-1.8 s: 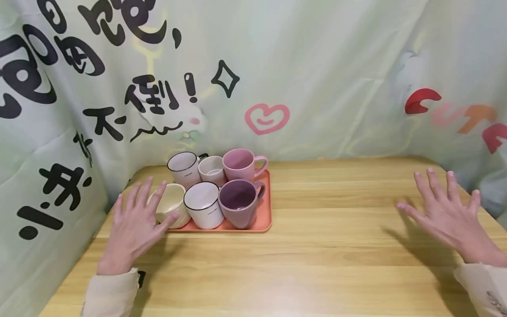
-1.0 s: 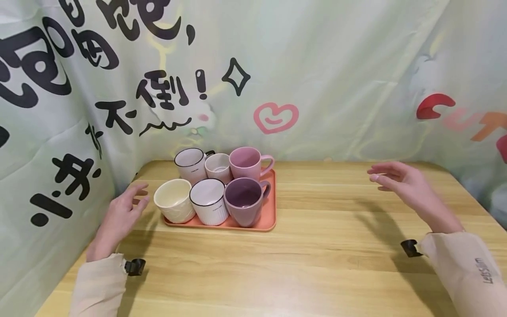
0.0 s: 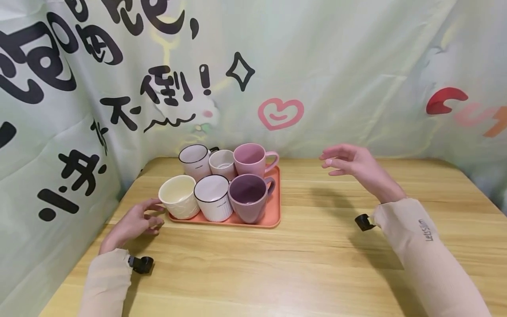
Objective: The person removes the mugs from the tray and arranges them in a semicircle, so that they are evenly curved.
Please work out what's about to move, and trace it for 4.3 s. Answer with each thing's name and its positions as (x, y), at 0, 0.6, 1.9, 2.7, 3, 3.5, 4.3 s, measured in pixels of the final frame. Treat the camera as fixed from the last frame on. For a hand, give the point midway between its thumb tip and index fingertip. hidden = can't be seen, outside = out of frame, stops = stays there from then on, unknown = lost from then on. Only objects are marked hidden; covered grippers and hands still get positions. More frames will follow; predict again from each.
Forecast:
dark purple mug: (249, 198) (249, 198) (249, 198) (255, 192) (265, 183) (280, 179) (299, 176)
right hand: (327, 158) (301, 168) (272, 184) (280, 187) (293, 179) (306, 177) (326, 175)

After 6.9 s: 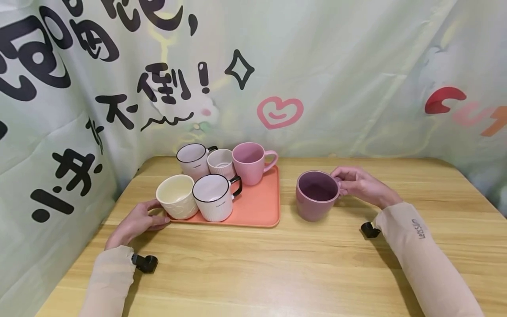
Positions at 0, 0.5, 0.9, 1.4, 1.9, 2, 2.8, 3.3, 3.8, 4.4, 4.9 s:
right hand: (338, 185) (338, 180) (348, 151) (331, 140) (311, 130) (305, 131) (275, 143) (258, 157) (250, 167) (241, 175) (238, 185)

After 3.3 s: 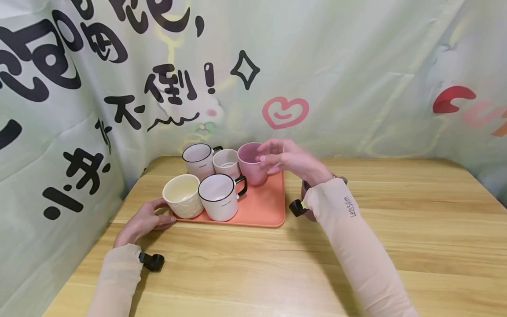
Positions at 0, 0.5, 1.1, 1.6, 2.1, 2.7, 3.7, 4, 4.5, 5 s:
white mug with black rim: (219, 197) (219, 197) (219, 197) (220, 197) (221, 197) (225, 191) (241, 171) (251, 167) (264, 157) (282, 152)
right hand: (263, 157) (255, 167) (246, 175) (243, 185) (242, 190) (247, 183) (266, 164) (275, 160) (290, 151) (308, 147)

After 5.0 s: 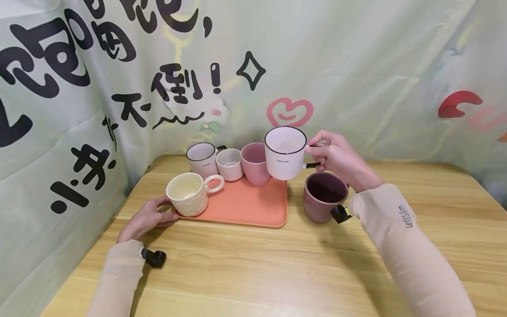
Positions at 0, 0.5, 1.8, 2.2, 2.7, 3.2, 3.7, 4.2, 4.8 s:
white mug with black rim: (285, 153) (300, 146) (347, 150) (349, 156) (344, 164) (341, 169) (341, 170) (341, 171) (338, 174)
right hand: (311, 148) (329, 144) (375, 150) (377, 155) (370, 164) (365, 170) (363, 171) (363, 169) (359, 169)

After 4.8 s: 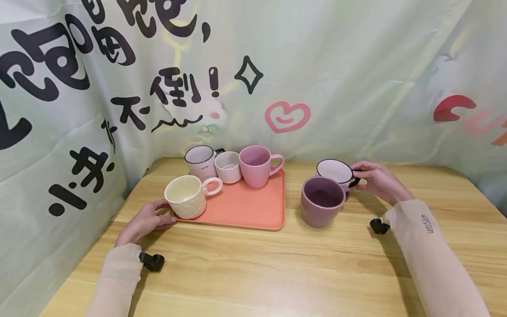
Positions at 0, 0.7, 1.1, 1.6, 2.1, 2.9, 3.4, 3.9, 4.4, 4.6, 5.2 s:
right hand: (356, 171) (356, 156) (354, 144) (341, 132) (310, 129) (268, 138) (252, 147) (239, 155) (231, 163) (228, 166) (223, 171)

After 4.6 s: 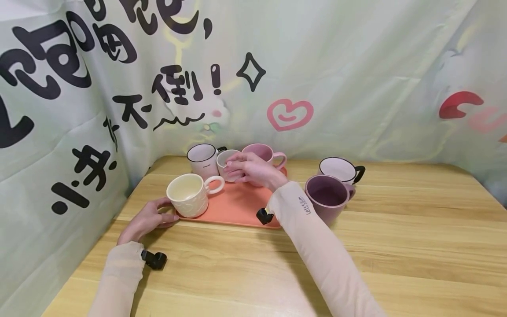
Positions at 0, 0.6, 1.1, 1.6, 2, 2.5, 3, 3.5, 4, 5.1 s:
cream textured mug: (188, 195) (188, 195) (188, 195) (189, 196) (193, 196) (197, 185) (200, 170) (210, 157) (226, 147) (266, 129)
right hand: (230, 165) (225, 169) (223, 174) (218, 187) (218, 189) (223, 180) (229, 165) (239, 154) (255, 144) (296, 129)

